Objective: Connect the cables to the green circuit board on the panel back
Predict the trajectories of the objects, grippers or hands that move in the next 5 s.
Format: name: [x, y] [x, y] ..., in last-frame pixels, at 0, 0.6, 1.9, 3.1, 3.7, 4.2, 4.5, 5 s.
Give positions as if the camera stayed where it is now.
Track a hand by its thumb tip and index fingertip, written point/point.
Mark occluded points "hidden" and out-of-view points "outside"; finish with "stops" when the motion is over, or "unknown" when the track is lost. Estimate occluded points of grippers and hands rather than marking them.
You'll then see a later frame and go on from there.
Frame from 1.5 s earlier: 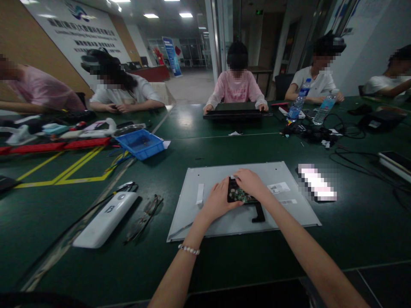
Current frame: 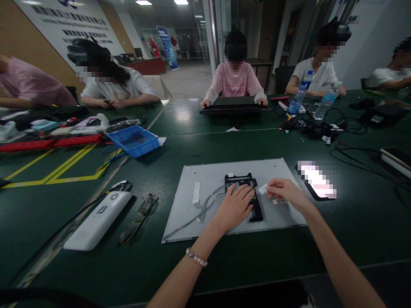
long white tape strip: [196, 192] [196, 192] [196, 192] [196, 192] [196, 192] [196, 192] [198, 193] [207, 204]
left hand: [253, 206]/[257, 193] [253, 206]/[257, 194] [252, 208]/[260, 197] [250, 207]/[260, 197] [252, 207]/[262, 188] [197, 187]/[198, 175] [197, 189]/[200, 182] [202, 192]/[203, 192]
right hand: [268, 189]/[269, 190] [261, 194]/[262, 196] [262, 194]/[260, 194] [263, 197]/[259, 197] [266, 191]/[261, 192] [267, 188]/[262, 187] [267, 186]/[261, 186] [256, 188]/[250, 187]

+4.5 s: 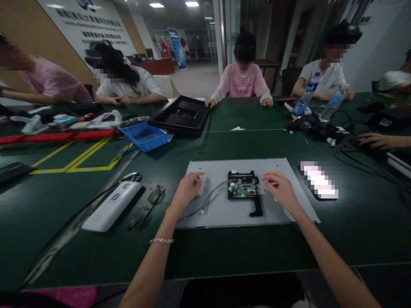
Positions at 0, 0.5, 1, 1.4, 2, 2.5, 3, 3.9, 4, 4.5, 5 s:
long white tape strip: [202, 186] [210, 196] [208, 196] [211, 198] [212, 200] [211, 200] [210, 199] stops
small white tape piece: [261, 191] [261, 191] [261, 191] [261, 191] [261, 191] [261, 191] [261, 191] [261, 191] [261, 191] [260, 191] [273, 184]
left hand: [201, 182]/[205, 176] [206, 185]/[207, 185] [205, 191]/[209, 180] [209, 194]/[211, 193] [210, 197]/[211, 193] [210, 198]/[211, 192] [202, 191]/[206, 191] [203, 187]/[207, 182] stops
right hand: [267, 182]/[262, 182] [257, 183]/[251, 182] [213, 210]/[206, 202] [215, 219]/[211, 210] [209, 240]/[211, 212] [212, 234]/[212, 214] [213, 233]/[211, 215] [269, 178]/[263, 175] [267, 178]/[262, 177] [263, 193]/[258, 188] [278, 180]/[276, 179]

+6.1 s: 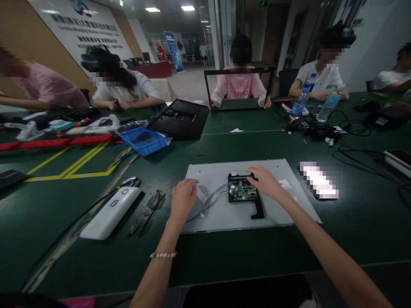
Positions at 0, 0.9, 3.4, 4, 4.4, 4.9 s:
small white tape piece: [234, 174] [260, 169] [262, 170] [262, 170] [261, 170] [237, 174]
left hand: [195, 186]/[200, 183] [203, 187]/[207, 184] [238, 187]/[233, 175] [237, 187]/[232, 175] stops
right hand: [249, 178]/[244, 172] [265, 170]/[260, 170] outside [283, 172]/[280, 166] [264, 171]/[262, 171] [241, 173]/[238, 173]

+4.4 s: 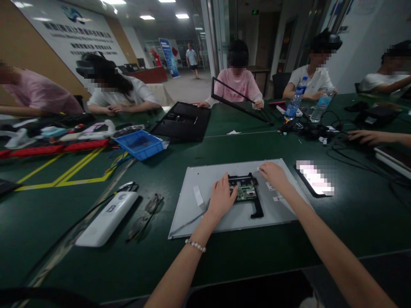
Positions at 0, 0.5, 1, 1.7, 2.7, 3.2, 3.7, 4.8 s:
small white tape piece: [259, 169] [236, 174] stops
right hand: [262, 171]/[260, 171] [239, 174]/[236, 174] [238, 176]/[234, 176] [236, 176]/[235, 178] [276, 158]/[278, 143] unknown

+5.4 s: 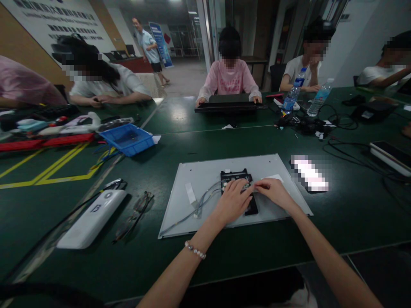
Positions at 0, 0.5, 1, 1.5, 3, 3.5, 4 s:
long white tape strip: [190, 192] [190, 192] [191, 193] [191, 194] [202, 201] [205, 205] [207, 209]
left hand: [250, 198]/[255, 188] [251, 199]/[254, 192] [205, 182]/[207, 173] [191, 187]/[194, 184] [205, 201]/[205, 196] [203, 199]/[205, 199] [206, 205]/[206, 199]
right hand: [257, 188]/[253, 187] [257, 189]/[253, 188] [262, 186]/[258, 185] [262, 186]/[258, 186] [211, 222]/[201, 217] [200, 260]/[199, 223] [201, 259]/[200, 229]

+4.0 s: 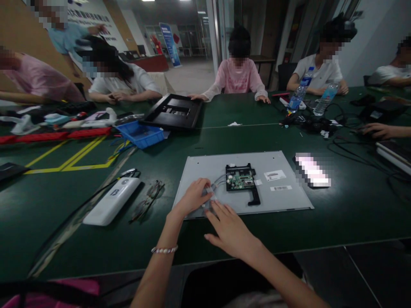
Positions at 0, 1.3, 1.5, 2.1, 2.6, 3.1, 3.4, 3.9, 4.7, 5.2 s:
long white tape strip: [212, 196] [209, 189] [210, 188] [211, 193] [215, 194] [210, 183] [204, 181] [198, 180] stops
small white tape piece: [258, 182] [258, 182] [258, 182] [258, 181] [258, 182] [268, 174] stops
small white tape piece: [232, 165] [232, 165] [232, 165] [232, 165] [232, 165] [232, 165] [232, 165] [232, 165] [233, 164] [261, 162]
left hand: [211, 193]/[211, 188] [216, 196]/[210, 183] [206, 184]/[208, 179] [210, 193]/[211, 186] [218, 198]/[218, 187] [208, 197]/[215, 194] [200, 196]/[206, 192] [202, 193]/[204, 189] [235, 160]/[233, 165] [261, 162]/[258, 163]
right hand: [206, 237]/[206, 212] [263, 175]/[258, 172] [263, 173]/[258, 172] [262, 177]/[257, 177] [261, 181]/[259, 179] [273, 173]/[270, 172] [273, 173]/[270, 171] stops

